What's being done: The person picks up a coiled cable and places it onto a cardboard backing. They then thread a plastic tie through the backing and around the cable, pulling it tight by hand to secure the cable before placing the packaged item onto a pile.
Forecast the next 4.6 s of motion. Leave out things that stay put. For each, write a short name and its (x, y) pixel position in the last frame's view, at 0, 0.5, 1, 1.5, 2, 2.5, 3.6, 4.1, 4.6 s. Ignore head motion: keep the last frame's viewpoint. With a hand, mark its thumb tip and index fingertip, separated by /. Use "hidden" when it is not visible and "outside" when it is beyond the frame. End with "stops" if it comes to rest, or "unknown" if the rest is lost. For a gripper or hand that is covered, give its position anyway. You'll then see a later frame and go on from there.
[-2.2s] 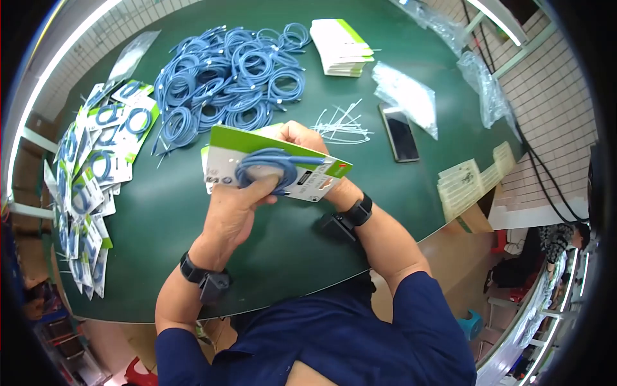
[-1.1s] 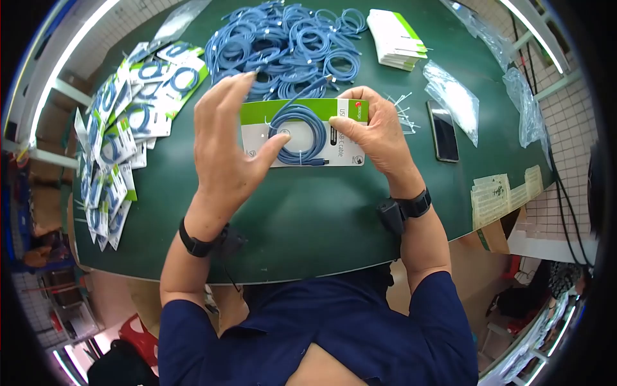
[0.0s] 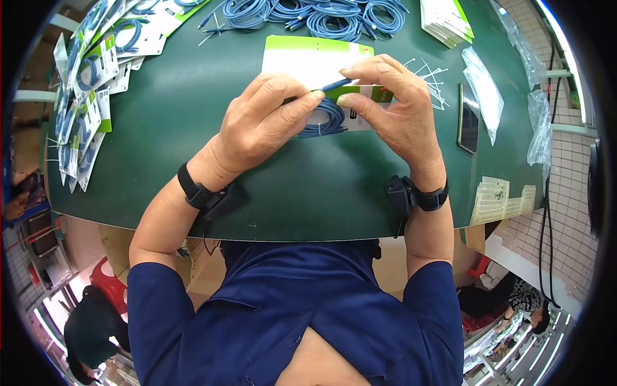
green and white cardboard backing: (326, 110) (334, 115) (343, 98) (339, 97) (342, 101) (335, 98) (359, 122) (361, 125) (361, 127)
coiled blue cable: (316, 115) (329, 118) (340, 103) (337, 104) (341, 106) (327, 101) (349, 124) (351, 128) (353, 130)
white plastic zip tie: hidden hidden hidden hidden hidden hidden (411, 92) (420, 106) (410, 102)
left hand: (300, 109)/(317, 95) (315, 114)/(324, 106) (321, 101)/(328, 95) (322, 101)/(327, 94) (321, 99)/(327, 92) (313, 89)/(314, 79) (333, 116)/(339, 110) (336, 117)/(341, 112) (338, 119)/(344, 115)
right hand: (343, 98)/(347, 72) (353, 103)/(363, 92) (354, 101)/(364, 90) (352, 100)/(366, 92) (359, 97)/(372, 88) (426, 101)/(435, 100) (418, 100)/(423, 101) (424, 93)/(431, 98) (412, 102)/(420, 107)

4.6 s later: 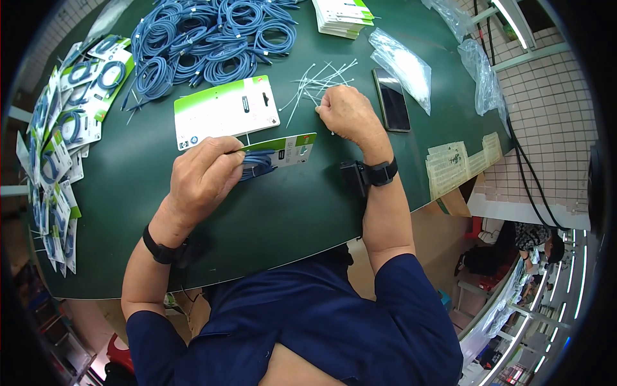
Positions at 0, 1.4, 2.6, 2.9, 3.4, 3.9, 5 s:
white plastic zip tie: (321, 110) (292, 86) (255, 120) (253, 124) (252, 143) (257, 167) (239, 141)
left hand: (238, 160)/(237, 156) (243, 170)/(242, 167) (242, 168)/(238, 167) (242, 167)/(237, 168) (243, 171)/(237, 172) (242, 173)/(238, 174) (231, 161)/(227, 152)
right hand: (322, 109)/(332, 110) (287, 86)/(285, 94) (253, 112)/(253, 112) (249, 117)/(252, 117) (246, 143)/(247, 142) (247, 147)/(249, 150) (270, 124)/(265, 103)

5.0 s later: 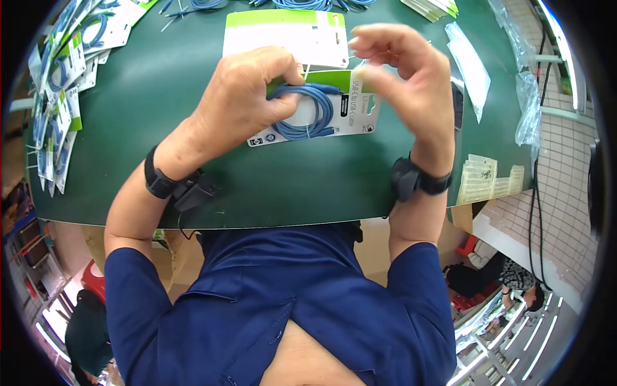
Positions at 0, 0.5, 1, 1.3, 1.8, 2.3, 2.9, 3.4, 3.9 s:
green and white cardboard backing: (311, 106) (302, 103) (304, 106) (305, 107) (306, 116) (307, 118) (305, 118) (297, 111) (298, 107)
white plastic zip tie: (308, 70) (304, 68) (307, 69) (317, 64) (306, 65) (304, 69) (307, 61) (311, 102) (310, 79)
left hand: (288, 91)/(289, 78) (285, 87)/(291, 72) (284, 91)/(287, 79) (286, 91)/(290, 79) (290, 97)/(295, 86) (294, 100)/(296, 90) (292, 99)/(295, 88) (286, 89)/(296, 78) (282, 84)/(296, 74)
right hand: (357, 63)/(356, 39) (319, 86)/(316, 73) (318, 67)/(328, 40) (307, 77)/(314, 67) (304, 55)/(313, 51) (304, 46)/(318, 53) (302, 55)/(309, 45) (309, 100)/(292, 87) (312, 91)/(302, 81)

